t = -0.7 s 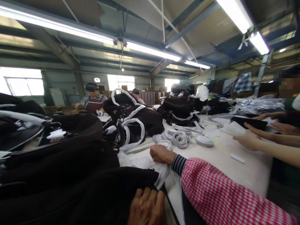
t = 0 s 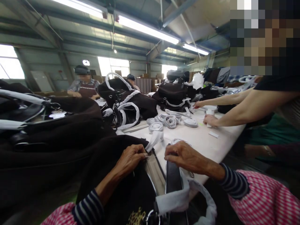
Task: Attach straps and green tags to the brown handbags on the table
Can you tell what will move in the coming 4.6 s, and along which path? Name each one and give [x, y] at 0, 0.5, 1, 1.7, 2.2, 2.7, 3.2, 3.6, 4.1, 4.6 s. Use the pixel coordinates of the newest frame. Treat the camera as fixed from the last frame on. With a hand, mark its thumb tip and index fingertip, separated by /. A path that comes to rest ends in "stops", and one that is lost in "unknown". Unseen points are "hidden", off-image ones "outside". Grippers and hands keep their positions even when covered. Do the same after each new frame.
dark brown zippered handbag: [129, 187] [131, 189] [132, 188] [130, 186] [127, 182] [123, 182] [123, 174] [125, 165] [118, 174] [132, 164]
left hand: [146, 154]/[145, 158] [146, 154]/[144, 159] [148, 155]/[147, 160] [149, 155]/[149, 154] [153, 172]/[153, 174] [145, 175]/[147, 162] [143, 172]/[151, 170] [145, 167]/[147, 174] [143, 162]/[144, 166] [149, 152]/[149, 154]
right hand: [166, 157]/[169, 162] [169, 165]/[172, 170] [164, 164]/[169, 168] [153, 163]/[148, 161] [150, 160]/[150, 163] [151, 161]/[154, 166] [153, 174]/[157, 180] [155, 178]/[159, 186] [149, 148]/[149, 152] [147, 150]/[147, 151]

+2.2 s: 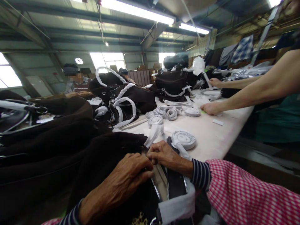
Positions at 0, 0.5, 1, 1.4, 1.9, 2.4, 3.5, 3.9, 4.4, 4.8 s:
dark brown zippered handbag: [124, 184] [120, 184] [119, 176] [120, 166] [115, 175] [129, 163] [129, 176] [130, 175] [131, 175] [131, 172]
coiled white-wrapped strap: [184, 139] [184, 139] [184, 139] [184, 139] [184, 139] [184, 139] [179, 140] [172, 134] [179, 137] [177, 136]
left hand: [152, 172]/[152, 173] [144, 173]/[146, 159] [141, 171]/[151, 168] [143, 167]/[146, 173] [141, 160]/[143, 164] [147, 149]/[148, 151] [149, 148]/[149, 154] [151, 148]/[149, 156] [151, 148]/[145, 157] [151, 148]/[146, 157]
right hand: [149, 157]/[149, 160] [149, 158]/[153, 163] [153, 173]/[157, 178] [154, 177]/[159, 185] [147, 145]/[148, 148] [145, 147]/[145, 148] [189, 158]/[181, 159] [167, 137]/[164, 136] [159, 150]/[158, 148] [160, 146]/[161, 145]

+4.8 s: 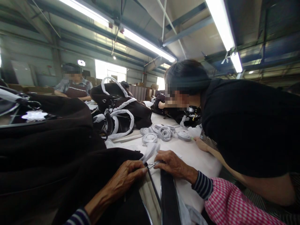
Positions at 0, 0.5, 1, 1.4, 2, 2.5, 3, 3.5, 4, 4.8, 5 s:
dark brown zippered handbag: [122, 197] [120, 199] [120, 199] [120, 200] [121, 199] [121, 197] [123, 197] [121, 197] [119, 199] [118, 192] [115, 180]
coiled white-wrapped strap: [172, 159] [171, 160] [173, 160] [173, 161] [172, 163] [172, 165] [172, 164] [174, 164] [175, 166] [174, 163] [172, 163]
left hand: [148, 169]/[141, 179] [149, 170]/[143, 180] [148, 169]/[143, 179] [149, 168]/[143, 178] [148, 169]/[140, 180] [148, 166]/[141, 179] [146, 165]/[141, 179] [149, 167]/[140, 178] [144, 164]/[146, 168] [143, 167]/[142, 174] [143, 167]/[142, 175]
right hand: [154, 167]/[156, 166] [150, 172]/[152, 171] [149, 172]/[146, 169] [153, 169]/[150, 169] [154, 157]/[149, 155] [152, 156]/[149, 155] [153, 156]/[149, 152] [150, 161]/[149, 157] [146, 152]/[145, 147] [143, 165]/[141, 167] [143, 164]/[141, 167]

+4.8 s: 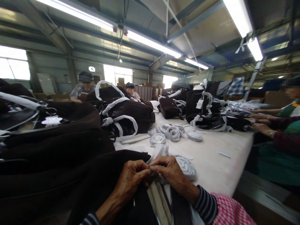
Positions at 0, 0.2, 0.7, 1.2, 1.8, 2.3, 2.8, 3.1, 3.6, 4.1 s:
dark brown zippered handbag: [127, 197] [121, 185] [120, 175] [115, 173] [113, 172] [111, 166] [108, 169] [115, 195] [109, 196] [106, 199]
coiled white-wrapped strap: [184, 167] [183, 167] [185, 166] [183, 165] [182, 165] [182, 165] [182, 165] [183, 168] [178, 167] [170, 184]
right hand: [150, 169]/[148, 171] [151, 168]/[149, 171] [151, 168]/[152, 169] [151, 167]/[152, 169] [151, 168]/[152, 169] [150, 170]/[151, 169] [149, 169]/[150, 169] [175, 164]/[168, 157] [184, 181]/[172, 161] [176, 205]/[165, 178]

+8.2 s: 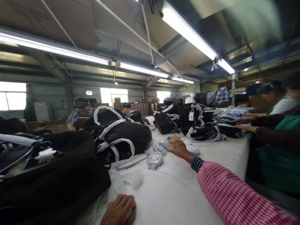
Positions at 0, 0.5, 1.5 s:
coiled white-wrapped strap: [171, 144] outside outside
left hand: [132, 208]/[134, 208] [142, 224]/[144, 215] outside
right hand: [170, 149]/[170, 146] outside [157, 216]/[152, 216]

